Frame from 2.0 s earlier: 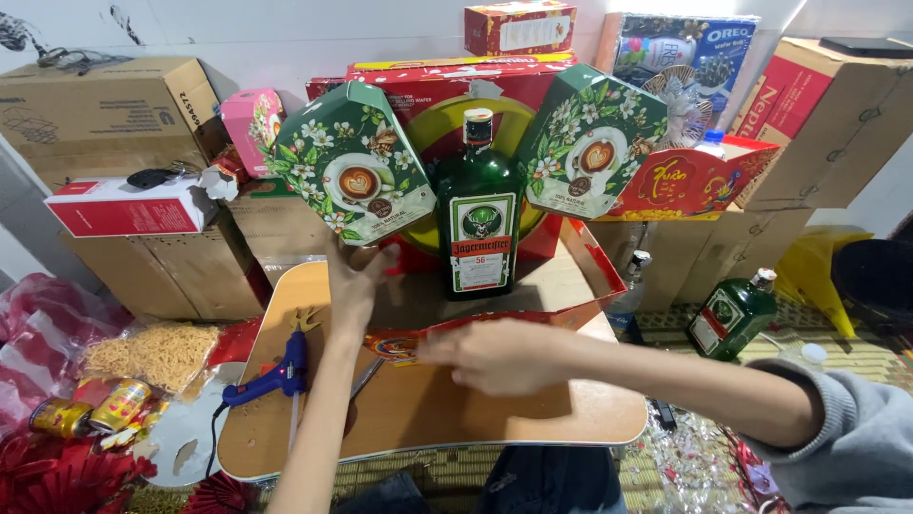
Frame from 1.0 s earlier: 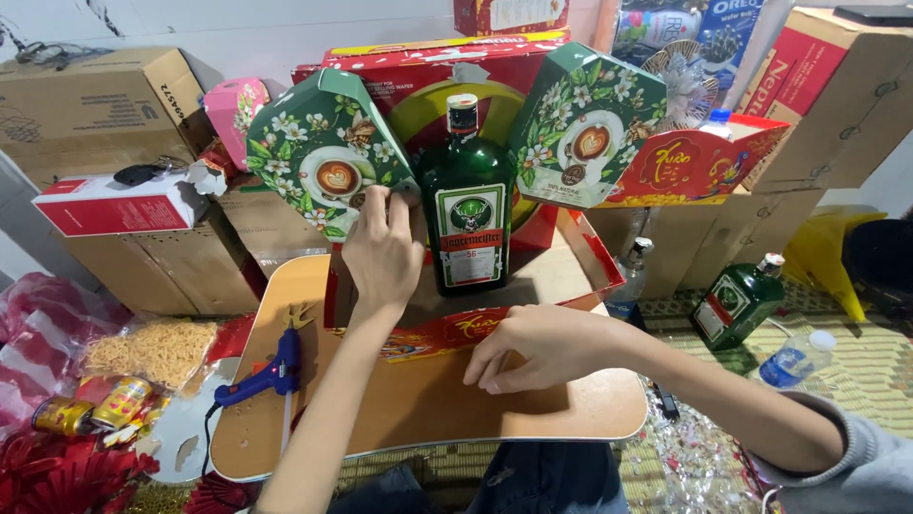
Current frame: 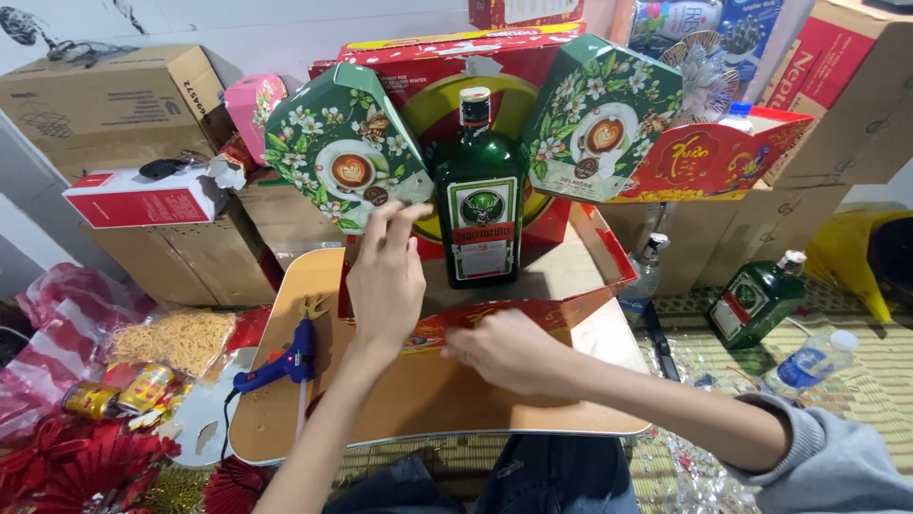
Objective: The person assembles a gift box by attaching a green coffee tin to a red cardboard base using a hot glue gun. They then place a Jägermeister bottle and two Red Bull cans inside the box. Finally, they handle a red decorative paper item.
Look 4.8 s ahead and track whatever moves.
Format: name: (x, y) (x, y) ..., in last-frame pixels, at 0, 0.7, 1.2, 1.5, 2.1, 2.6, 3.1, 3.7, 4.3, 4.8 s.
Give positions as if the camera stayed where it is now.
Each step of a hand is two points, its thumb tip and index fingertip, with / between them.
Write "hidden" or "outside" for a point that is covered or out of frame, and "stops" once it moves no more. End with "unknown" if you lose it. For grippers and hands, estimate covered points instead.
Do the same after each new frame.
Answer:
left hand: (405, 244)/(430, 212) (471, 406)/(479, 405) (433, 495)/(416, 488) (357, 508)/(374, 473) (322, 447)/(321, 436) (443, 283)/(439, 277) (424, 286)/(455, 239) (464, 318)/(494, 315) (456, 335)/(452, 335) outside
right hand: (464, 348)/(467, 354) (468, 256)/(482, 248) (496, 228)/(536, 238) (542, 224)/(578, 218) (462, 250)/(472, 262) (430, 275)/(412, 257) (443, 298)/(431, 301) (483, 256)/(449, 227) (454, 316)/(429, 309) (552, 46)/(560, 89)

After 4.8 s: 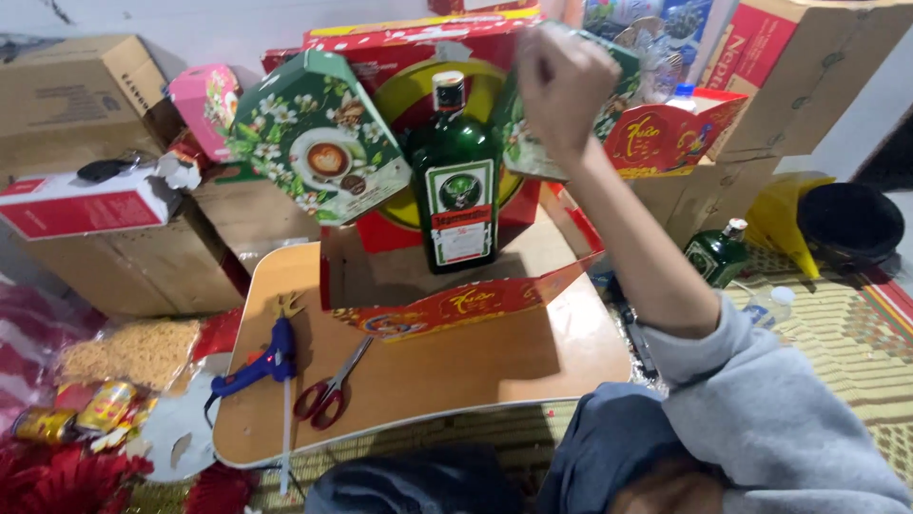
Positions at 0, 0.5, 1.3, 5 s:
right hand: (519, 30)/(528, 73) (483, 129)/(466, 100) outside unknown

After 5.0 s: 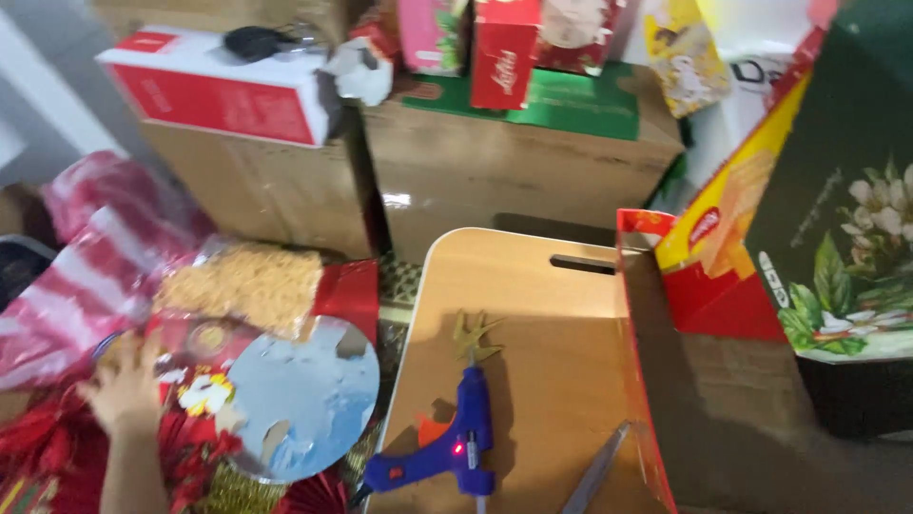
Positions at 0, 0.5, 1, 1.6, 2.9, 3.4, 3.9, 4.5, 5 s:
gold Red Bull can: (120, 354) (158, 331) (373, 234) (621, 441) (604, 406) stops
red cardboard gift box with bottle and green coffee tins: (799, 393) (799, 393) (799, 393) (799, 393) (799, 393) (799, 393) (799, 393) (813, 423) (822, 401)
left hand: (154, 383)/(153, 331) (184, 341)/(122, 320) (402, 242)/(336, 203) (610, 455)/(570, 365) unknown

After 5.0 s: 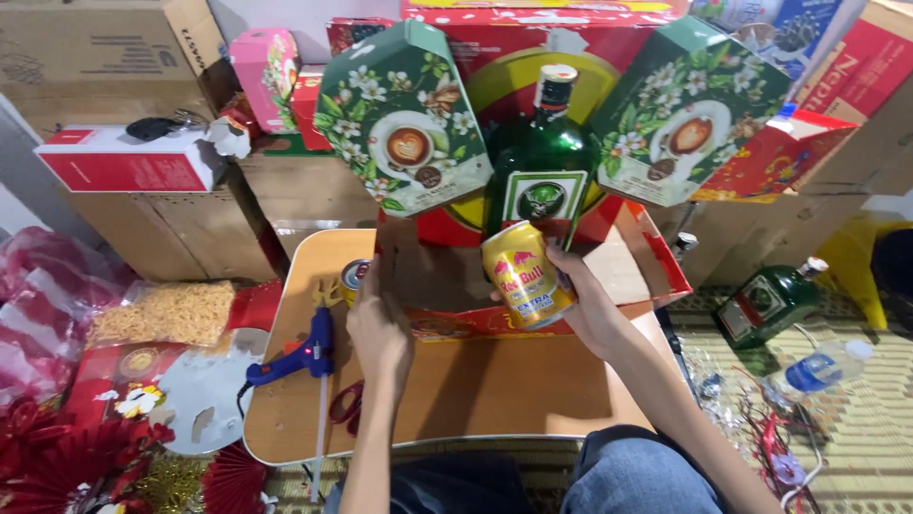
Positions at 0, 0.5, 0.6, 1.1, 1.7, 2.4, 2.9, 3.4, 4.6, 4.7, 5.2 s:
gold Red Bull can: (526, 276) (521, 261) (514, 270) (543, 277) (425, 321) (344, 233) (353, 230) stops
red and gold candy-shaped paper box: (234, 126) (234, 126) (234, 126) (234, 126) (234, 126) (234, 126) (234, 126) (227, 119) (4, 87) (26, 102) (486, 310)
left hand: (386, 300)/(381, 256) (485, 303)/(463, 281) (512, 304)/(488, 281) (529, 320)/(500, 275) (456, 343)/(400, 294) (365, 241)/(341, 217) (327, 236)/(296, 183) (273, 166)/(248, 140) outside outside (329, 403)/(362, 356)
right hand: (554, 245)/(514, 252) (565, 253)/(531, 252) (555, 269)/(520, 273) (540, 326)/(527, 279) (497, 404)/(472, 290) (500, 326)/(498, 322) (507, 312)/(502, 313) (499, 306)/(501, 307) (517, 277)/(503, 293) (517, 276)/(503, 301) (558, 239)/(479, 296)

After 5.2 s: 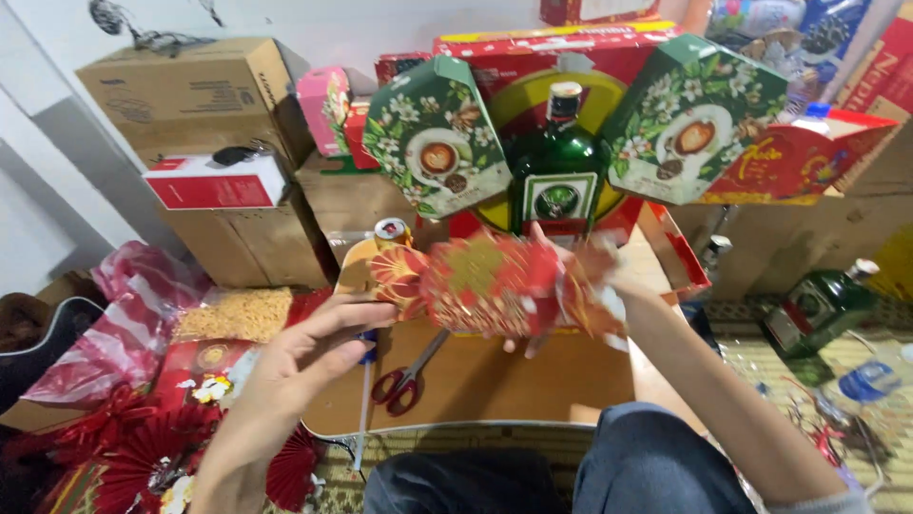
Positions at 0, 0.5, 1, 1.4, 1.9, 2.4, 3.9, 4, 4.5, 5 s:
red and gold candy-shaped paper box: (492, 286) (485, 337) (479, 325) (475, 322) (488, 347) (496, 340) (487, 342) (487, 341) (492, 353) (494, 352)
left hand: (360, 351)/(388, 319) (421, 349)/(417, 330) (456, 344)/(442, 331) (449, 344)/(445, 345) (432, 341)/(437, 352) (465, 363)/(439, 348) (454, 341)/(449, 321) (451, 343)/(448, 321) (442, 344)/(443, 328) (450, 347)/(445, 330)
right hand: (557, 227)/(492, 280) (487, 350)/(463, 303) (477, 375)/(478, 284) (483, 376)/(471, 285) (509, 352)/(473, 325) (520, 333)/(504, 338) (502, 352)/(463, 312) (497, 353)/(466, 307) (498, 354)/(461, 316) (506, 349)/(475, 336)

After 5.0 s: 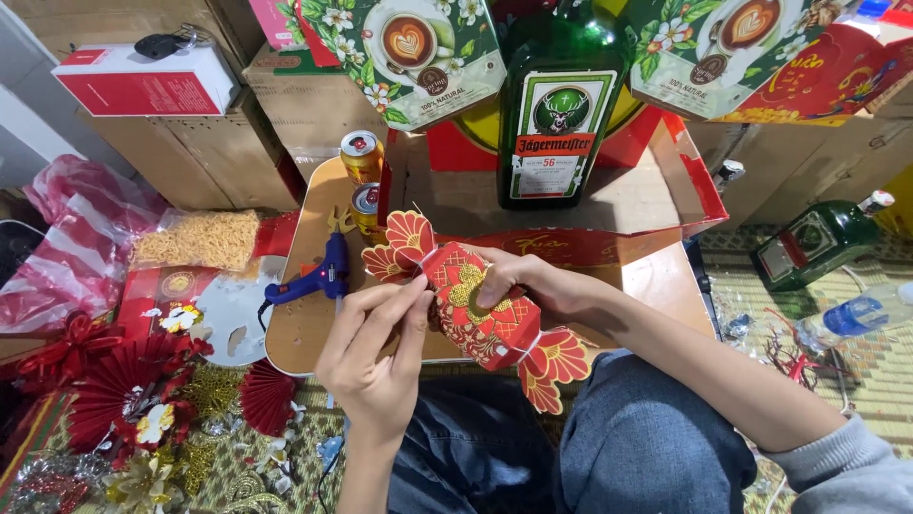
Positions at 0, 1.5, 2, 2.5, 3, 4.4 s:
red and gold candy-shaped paper box: (479, 304) (486, 314) (476, 305) (454, 276) (454, 281) (467, 280)
left hand: (426, 298)/(419, 279) (432, 304)/(425, 305) (425, 301)/(415, 289) (415, 292)/(405, 288) (415, 290)/(414, 302) (459, 336)/(449, 283)
right hand: (494, 294)/(458, 276) (493, 293)/(455, 254) (480, 307)/(443, 252) (452, 329)/(458, 218) (453, 335)/(457, 222) (495, 239)/(475, 258)

